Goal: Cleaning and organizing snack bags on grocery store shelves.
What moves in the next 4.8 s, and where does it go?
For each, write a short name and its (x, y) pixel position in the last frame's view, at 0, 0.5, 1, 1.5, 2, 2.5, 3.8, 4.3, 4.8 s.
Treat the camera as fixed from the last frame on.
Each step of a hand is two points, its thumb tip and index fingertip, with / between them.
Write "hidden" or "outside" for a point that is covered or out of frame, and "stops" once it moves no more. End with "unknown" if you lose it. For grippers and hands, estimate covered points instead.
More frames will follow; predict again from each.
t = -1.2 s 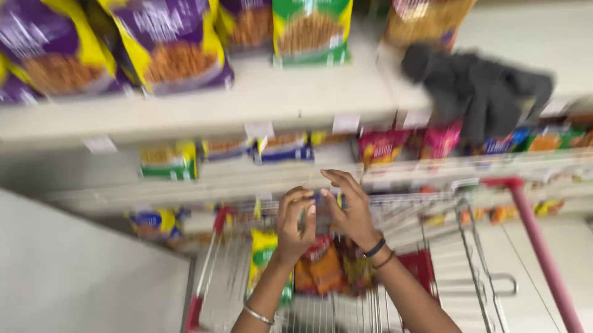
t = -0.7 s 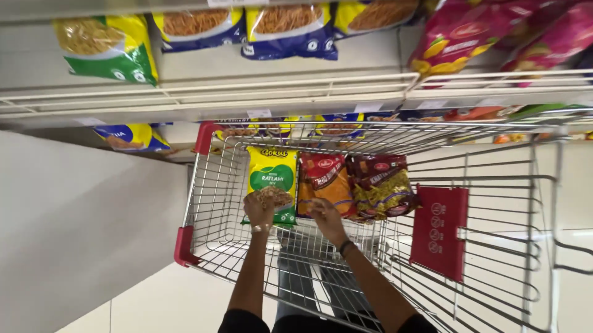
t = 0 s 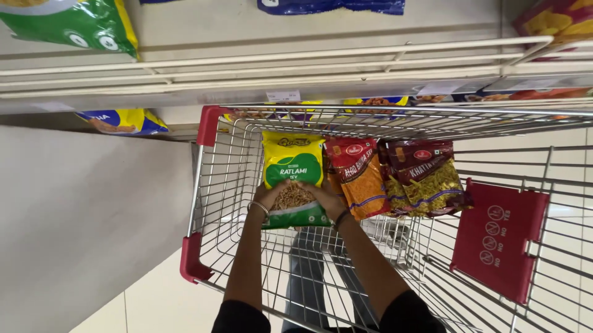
yellow and green Gokul Ratlami Sev bag: (294, 179) (318, 226) outside hidden hidden hidden hidden hidden hidden
left hand: (288, 181)/(281, 180) (310, 255)/(301, 229) unknown
right hand: (300, 185)/(301, 177) (335, 260)/(346, 218) unknown

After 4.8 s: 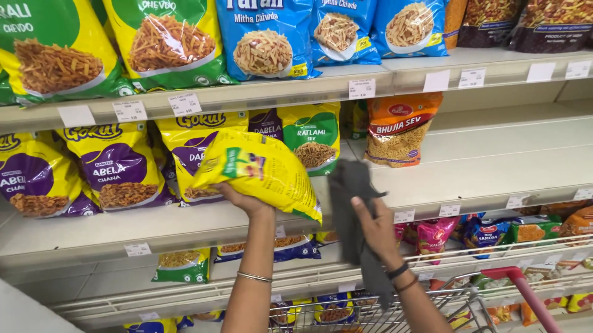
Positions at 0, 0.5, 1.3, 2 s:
yellow and green Gokul Ratlami Sev bag: (260, 173) (296, 160) (309, 157) (326, 155)
dark gray cleaning cloth: (357, 220) (410, 185) (419, 187) (419, 187)
left hand: (220, 188)/(234, 159) (301, 153)/(265, 156) (275, 106)/(274, 114) (303, 152)/(286, 135)
right hand: (355, 201)/(359, 203) (349, 166)/(362, 144) (348, 104)/(345, 102) (371, 118)/(361, 119)

